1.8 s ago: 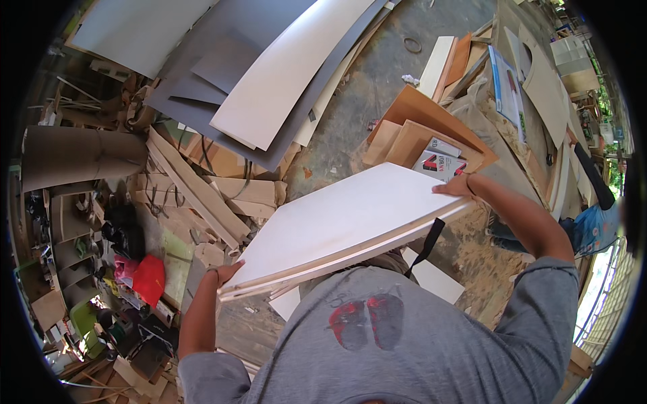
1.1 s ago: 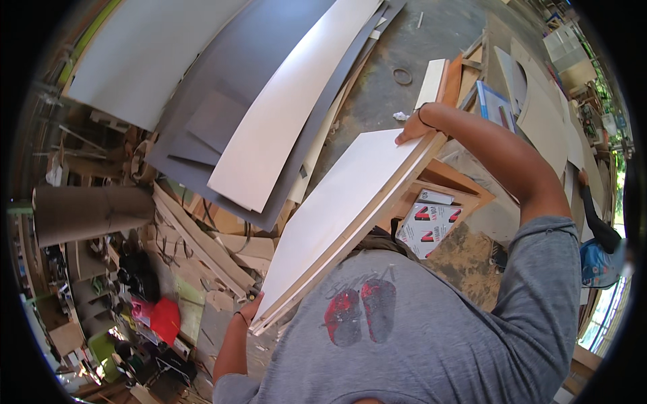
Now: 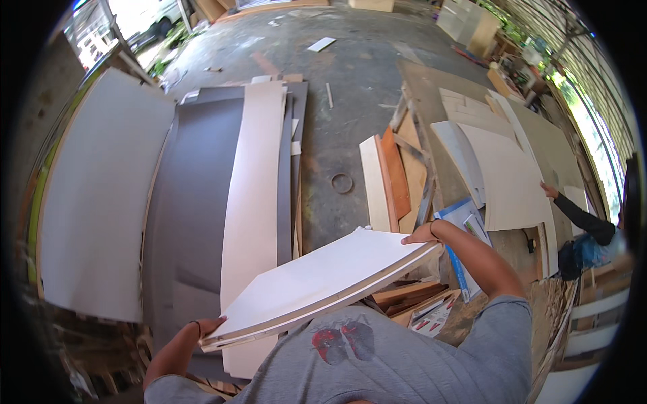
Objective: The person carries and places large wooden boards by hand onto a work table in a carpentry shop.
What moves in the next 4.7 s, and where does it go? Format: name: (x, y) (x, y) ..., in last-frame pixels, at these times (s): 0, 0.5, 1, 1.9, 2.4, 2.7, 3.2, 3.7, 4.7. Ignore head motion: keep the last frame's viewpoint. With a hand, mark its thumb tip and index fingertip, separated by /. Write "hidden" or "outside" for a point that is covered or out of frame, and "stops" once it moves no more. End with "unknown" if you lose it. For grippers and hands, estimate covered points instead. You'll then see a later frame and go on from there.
stack of large white-faced wooden boards: (321, 278) (341, 178) (335, 107) (354, 42) (363, 26) (376, 24) (388, 18) (395, 9) (405, 1)
left hand: (226, 317)/(222, 332) (249, 235)/(244, 256) (254, 157)/(249, 179) (295, 55)/(287, 65) (329, 20)/(320, 24) (356, 14)/(350, 15) (376, 10)/(372, 10) (389, 1)/(387, 2) outside
right hand: (402, 245)/(416, 241) (398, 142)/(408, 147) (378, 72)/(388, 79) (389, 31)/(398, 38) (401, 30)/(407, 40) (404, 36)/(408, 45) (407, 29)/(403, 30) (407, 18)/(404, 21) (416, 8)/(414, 10)

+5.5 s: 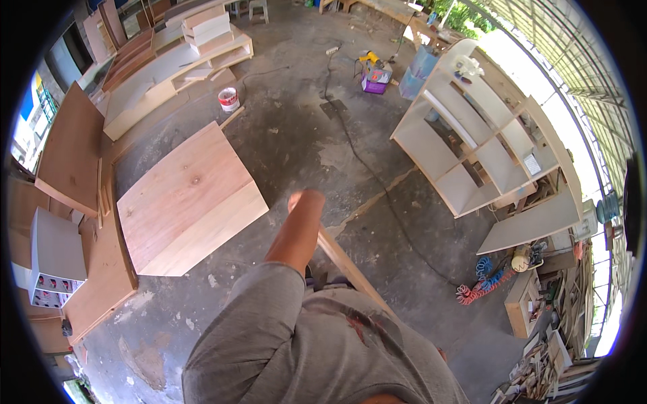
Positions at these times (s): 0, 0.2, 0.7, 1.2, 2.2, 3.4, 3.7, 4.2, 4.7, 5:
stack of large white-faced wooden boards: (352, 273) (350, 220) (343, 136) (324, 76) (309, 27) (301, 11) (300, 13) (301, 12) (308, 1) outside
left hand: (314, 219)/(311, 217) (325, 166)/(310, 168) (303, 103)/(293, 106) (302, 53)/(293, 55) (291, 20)/(285, 22) (295, 7)/(292, 8) (296, 7)/(294, 9) (299, 3)/(297, 4) (307, 1)/(305, 2) outside
right hand: (425, 337)/(418, 351) (416, 299)/(410, 314) (408, 189)/(405, 203) (371, 112)/(367, 123) (336, 35)/(334, 38) (315, 15)/(313, 19) (311, 18)/(306, 22) (307, 22)/(303, 27) outside outside

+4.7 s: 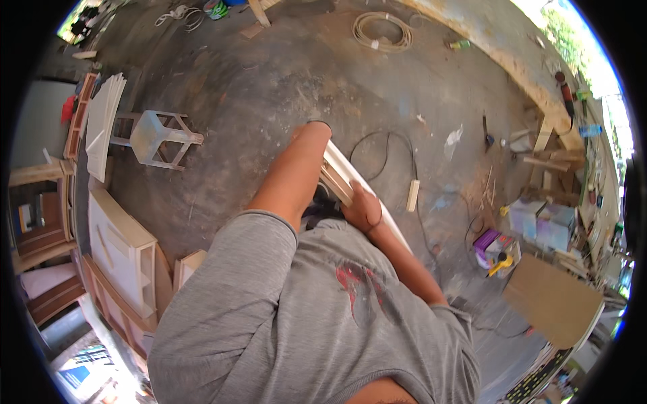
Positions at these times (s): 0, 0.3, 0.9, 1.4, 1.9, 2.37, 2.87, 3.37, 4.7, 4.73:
stack of large white-faced wooden boards: (362, 192) (371, 184) (405, 153) (402, 173) (374, 56) outside outside outside stops
left hand: (330, 148)/(316, 144) (349, 116)/(338, 135) (275, 173)/(294, 174) (233, 140)/(247, 123) (148, 43)/(167, 31) outside outside outside outside outside
right hand: (341, 205)/(353, 182) (383, 192)/(385, 173) (464, 183)/(456, 153) (557, 301)/(587, 259) (578, 198)/(585, 180) outside/(537, 7) outside outside (470, 62)/(460, 70) (471, 62)/(461, 69)

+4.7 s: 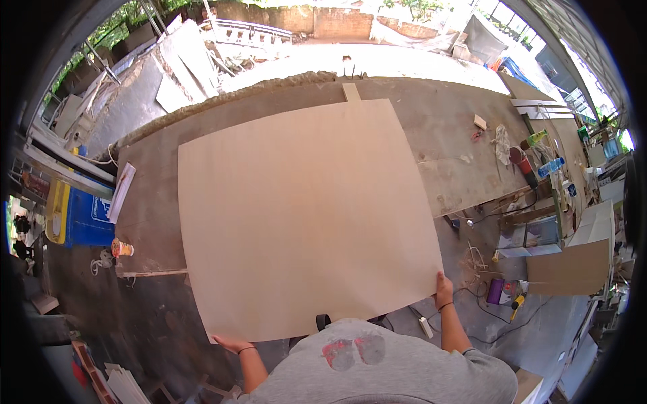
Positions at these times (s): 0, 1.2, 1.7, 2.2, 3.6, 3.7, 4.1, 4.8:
stack of large white-faced wooden boards: (305, 220) (294, 185) (297, 182) (305, 179) hidden hidden hidden hidden
left hand: (211, 337)/(215, 320) (192, 275)/(201, 273) (191, 273)/(194, 276) (237, 278)/(239, 276) (464, 354)/(465, 348) (492, 383)/(486, 381) (498, 344)/(492, 341) (576, 367)/(571, 371)
right hand: (439, 270)/(430, 276) (425, 219)/(426, 226) (421, 228)/(408, 228) (392, 332)/(391, 335) outside outside outside (503, 389)/(501, 389)

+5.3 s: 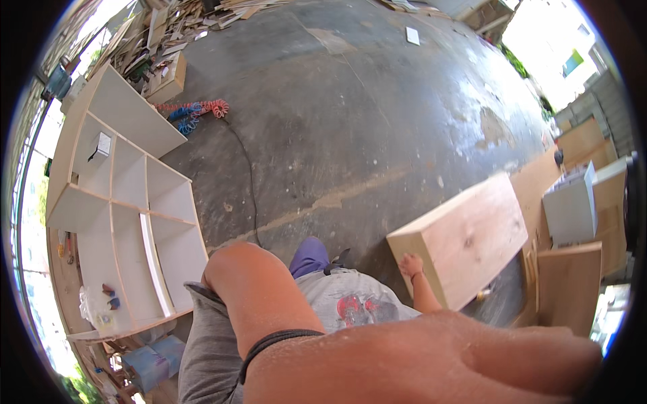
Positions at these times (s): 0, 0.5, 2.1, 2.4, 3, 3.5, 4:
right hand: (406, 254)/(402, 256) (382, 187)/(383, 190) (382, 24)/(383, 25) outside (377, 3)/(378, 4) outside outside

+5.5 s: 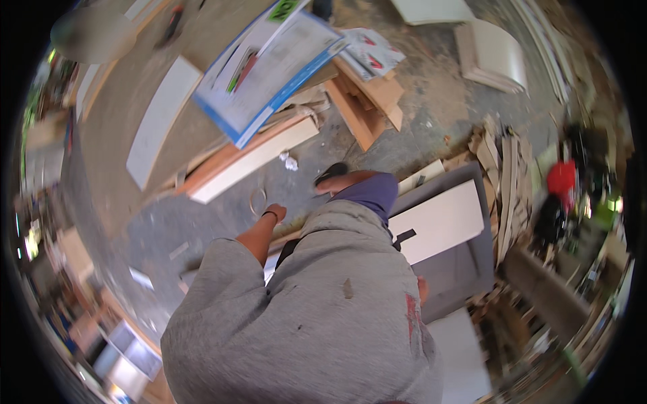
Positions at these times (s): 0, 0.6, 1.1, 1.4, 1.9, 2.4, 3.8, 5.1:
large white-faced wooden boards: (433, 9) (433, 9) (433, 9) (433, 9) (433, 9) (433, 9) outside outside
left hand: (279, 222)/(279, 218) (384, 165)/(379, 165) (419, 97)/(417, 104) (418, 32)/(415, 40) (397, 9)/(397, 22) (387, 15)/(383, 24) (389, 15)/(384, 26) outside
right hand: (418, 279)/(415, 278) (502, 152)/(499, 151) (503, 153)/(499, 157) (509, 78)/(506, 82) (486, 26)/(486, 31) (468, 17)/(470, 24) (467, 21)/(470, 33) outside

